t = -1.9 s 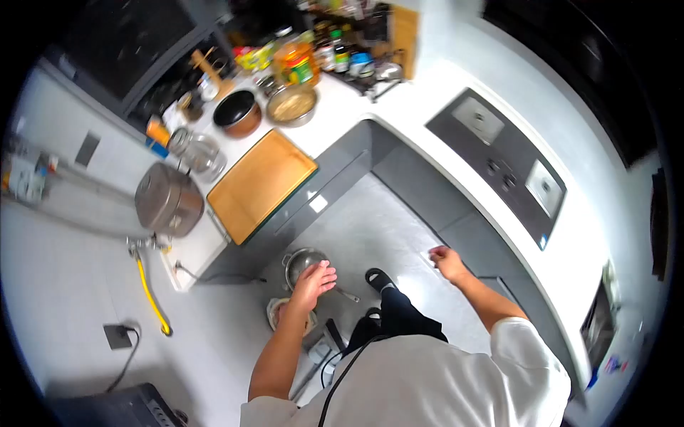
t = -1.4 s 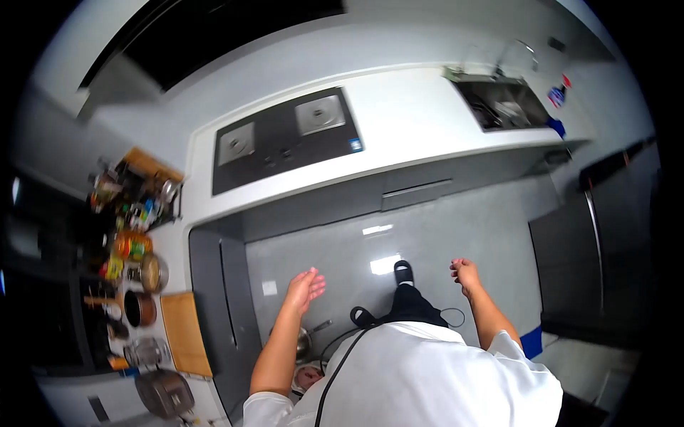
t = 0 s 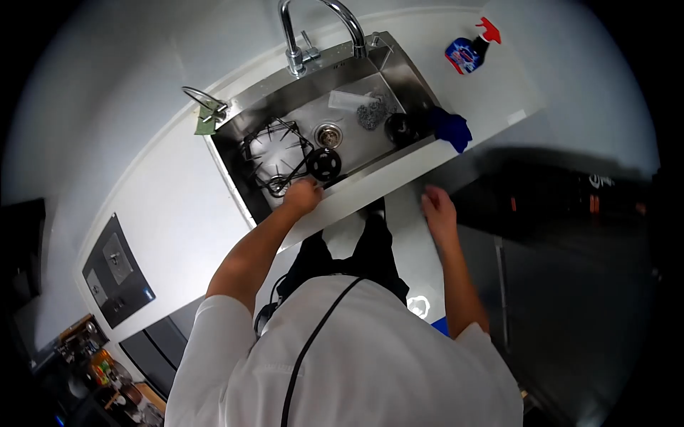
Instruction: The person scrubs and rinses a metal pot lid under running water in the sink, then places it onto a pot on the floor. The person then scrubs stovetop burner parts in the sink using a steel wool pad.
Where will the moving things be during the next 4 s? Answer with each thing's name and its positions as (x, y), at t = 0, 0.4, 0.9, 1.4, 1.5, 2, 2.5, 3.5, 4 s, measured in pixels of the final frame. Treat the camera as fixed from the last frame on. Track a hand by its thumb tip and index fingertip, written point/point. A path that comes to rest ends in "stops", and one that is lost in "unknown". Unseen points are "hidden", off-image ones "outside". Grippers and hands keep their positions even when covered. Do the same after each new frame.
round black burner head: (402, 129) (402, 129) (373, 140) (368, 137) (370, 136) (370, 139) (362, 137) (366, 107) (373, 95)
black burner ring: (402, 129) (402, 129) (373, 140) (368, 137) (370, 136) (370, 139) (362, 137) (366, 107) (373, 95)
steel wool pad: (371, 115) (371, 115) (371, 115) (371, 115) (371, 115) (371, 115) (365, 112) (362, 103) (363, 81)
left hand: (322, 190)/(314, 184) (335, 172)/(326, 173) (340, 164)/(335, 167) (341, 161)/(335, 166) (342, 165)/(335, 170) (365, 145)/(351, 149) (358, 141)/(351, 144) (340, 108)/(360, 106) (339, 93)/(354, 89)
right hand: (425, 198)/(429, 189) (404, 114)/(400, 109) (381, 133)/(382, 124) (371, 132)/(368, 127) (378, 123)/(376, 121) (394, 131)/(391, 131) (374, 116)/(370, 113) (367, 110)/(370, 104) (365, 78)/(371, 83)

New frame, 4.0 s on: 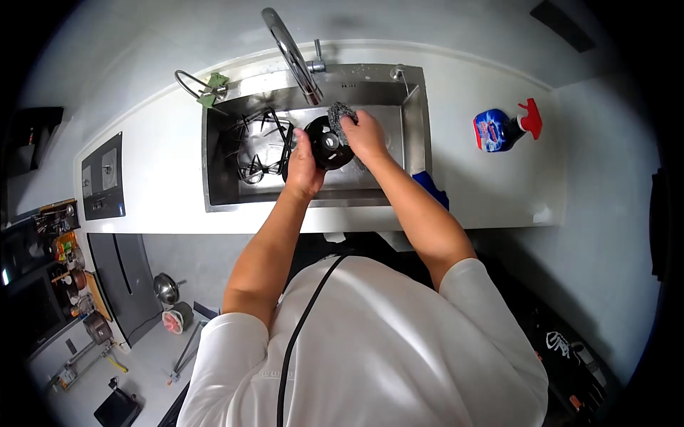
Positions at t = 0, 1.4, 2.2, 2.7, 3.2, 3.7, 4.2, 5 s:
round black burner head: (329, 142) (300, 137) (293, 134) (294, 130) (302, 140) (317, 139) (291, 141) (286, 144)
black burner ring: (329, 142) (301, 136) (294, 134) (297, 129) (308, 140) (323, 139) (355, 147) (343, 173)
steel wool pad: (341, 118) (312, 126) (324, 140) (328, 130) (328, 134) (338, 140) (371, 164) (358, 160)
left hand: (296, 128)/(324, 125) (266, 118)/(303, 117) (255, 117)/(293, 115) (267, 115)/(299, 115) (285, 118)/(315, 129) (308, 118)/(325, 132) (262, 126)/(294, 125) (261, 131)/(287, 131)
right hand: (341, 117)/(350, 122) (320, 131)/(312, 117) (327, 147)/(314, 133) (309, 150)/(327, 104) (302, 160)/(317, 110) (310, 163)/(328, 112) (354, 150)/(354, 137) (348, 181)/(349, 155)

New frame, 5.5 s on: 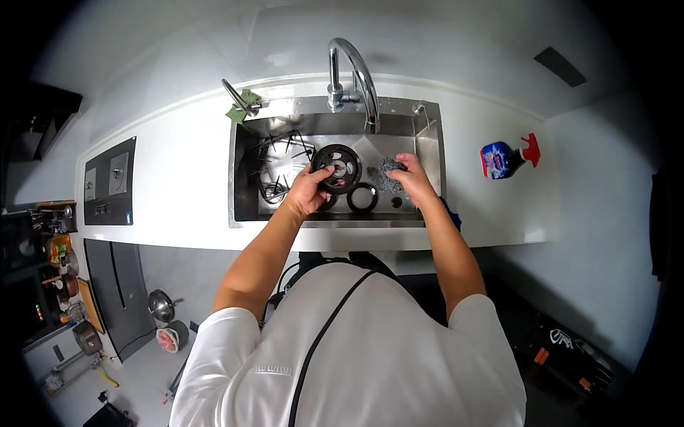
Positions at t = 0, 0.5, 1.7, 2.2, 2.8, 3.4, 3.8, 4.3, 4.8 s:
round black burner head: (337, 169) (348, 178) (404, 181) (388, 176) (393, 173) (387, 171) (392, 169) (402, 155) (402, 155)
steel wool pad: (390, 174) (407, 172) (408, 199) stops
blue spray bottle with red trigger: (506, 159) (506, 159) (506, 159) (508, 161) (480, 211) (462, 215) (464, 221) (450, 215) (433, 216)
left hand: (331, 167)/(330, 160) (339, 173)/(341, 168) (384, 171)/(395, 173) (366, 168)/(377, 166) (376, 165)/(384, 166) (369, 161)/(379, 164) (381, 166)/(382, 166) (395, 165)/(393, 164) (331, 218)/(326, 209)
right hand: (389, 170)/(397, 155) (407, 165)/(406, 160) (438, 191)/(449, 187) (515, 146)/(524, 136) (469, 188)/(470, 158) (458, 180)/(458, 157) (473, 184)/(475, 172) (449, 182)/(455, 170) (421, 173)/(426, 164)

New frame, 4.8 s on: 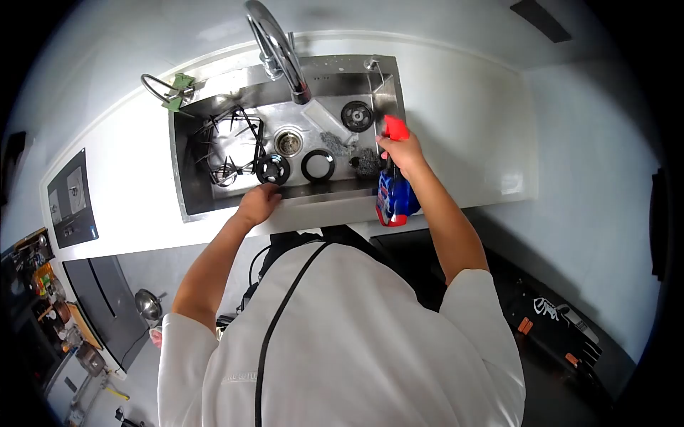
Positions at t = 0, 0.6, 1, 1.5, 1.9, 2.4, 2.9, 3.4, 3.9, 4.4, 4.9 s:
blue spray bottle with red trigger: (394, 184) (389, 191) (384, 194) (389, 202) (393, 215) (392, 220) (399, 216) (403, 215) (398, 208) (389, 216) (390, 223)
left hand: (280, 198)/(275, 189) (375, 187)/(370, 164) (395, 200)/(387, 177) (394, 217)/(388, 183) (396, 230)/(391, 192) (391, 230)/(390, 203) (306, 169)/(299, 167) (315, 167)/(310, 170) (313, 156)/(317, 164) (308, 168)/(308, 171) (281, 186)/(278, 183)
right hand: (376, 137)/(382, 126) (375, 142)/(383, 138) (375, 141)/(383, 140) (381, 150)/(389, 145) (384, 164)/(392, 156) (384, 173)/(392, 161) (390, 191)/(397, 176) (392, 194)/(399, 179) (386, 187)/(392, 174) (363, 193)/(367, 174) (356, 195)/(360, 179)

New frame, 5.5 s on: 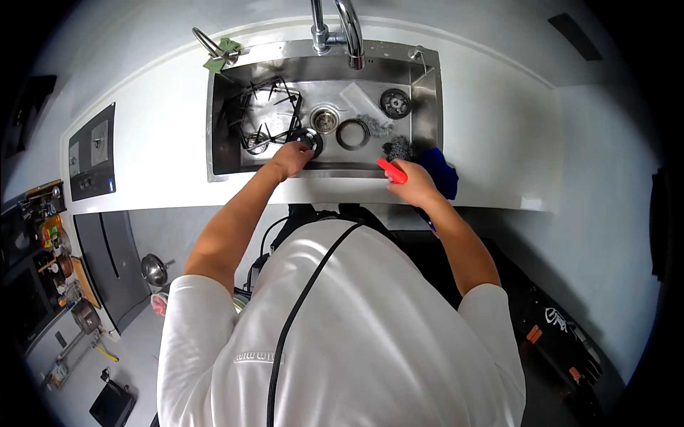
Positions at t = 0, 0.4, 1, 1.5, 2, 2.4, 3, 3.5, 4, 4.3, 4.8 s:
black and brass burner ring: (307, 142) (307, 142) (307, 142) (307, 142) (307, 142) (306, 140) (306, 142) (306, 142) (313, 139) (327, 104) (320, 94)
blue spray bottle with red trigger: (418, 200) (421, 202) (425, 210) (435, 208) (440, 192) (440, 202) (486, 166) stops
left hand: (312, 153)/(306, 151) (313, 153)/(306, 152) (317, 152)/(312, 152) (318, 154)/(311, 150) (297, 160)/(295, 155) (313, 149)/(312, 151) (303, 155)/(299, 151) (316, 154)/(314, 155) (312, 139)/(307, 134) (314, 104)/(319, 106) (318, 110)/(315, 107)
right hand: (390, 187)/(390, 168) (391, 178)/(394, 163) (398, 185)/(401, 172) (417, 171)/(425, 158) (445, 169)/(456, 146) (449, 185)/(460, 169) (517, 155)/(528, 155) (514, 155)/(524, 156) stops

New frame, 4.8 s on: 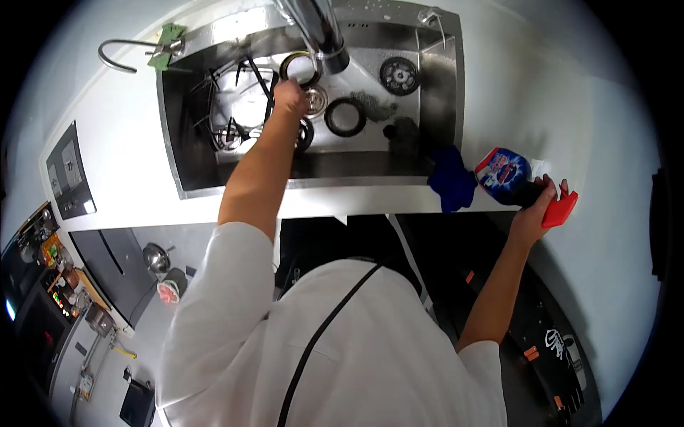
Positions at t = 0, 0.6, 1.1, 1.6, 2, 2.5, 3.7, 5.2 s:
blue spray bottle with red trigger: (515, 181) (516, 183) (516, 182) (507, 201) (398, 185) (383, 153) (390, 153) (394, 132)
left hand: (299, 91)/(295, 87) (294, 131)/(295, 127) (325, 143)/(326, 139) (269, 177)/(258, 164) (254, 212)/(247, 190) (269, 216)/(262, 180) (270, 219)/(264, 180) (269, 222)/(264, 181)
right hand: (554, 188)/(561, 181) (553, 187)/(560, 179) (554, 187)/(560, 179) (498, 183)/(509, 158) (344, 205)/(320, 194) (330, 169)/(315, 162) (342, 176)/(331, 171) (341, 120)/(339, 103)

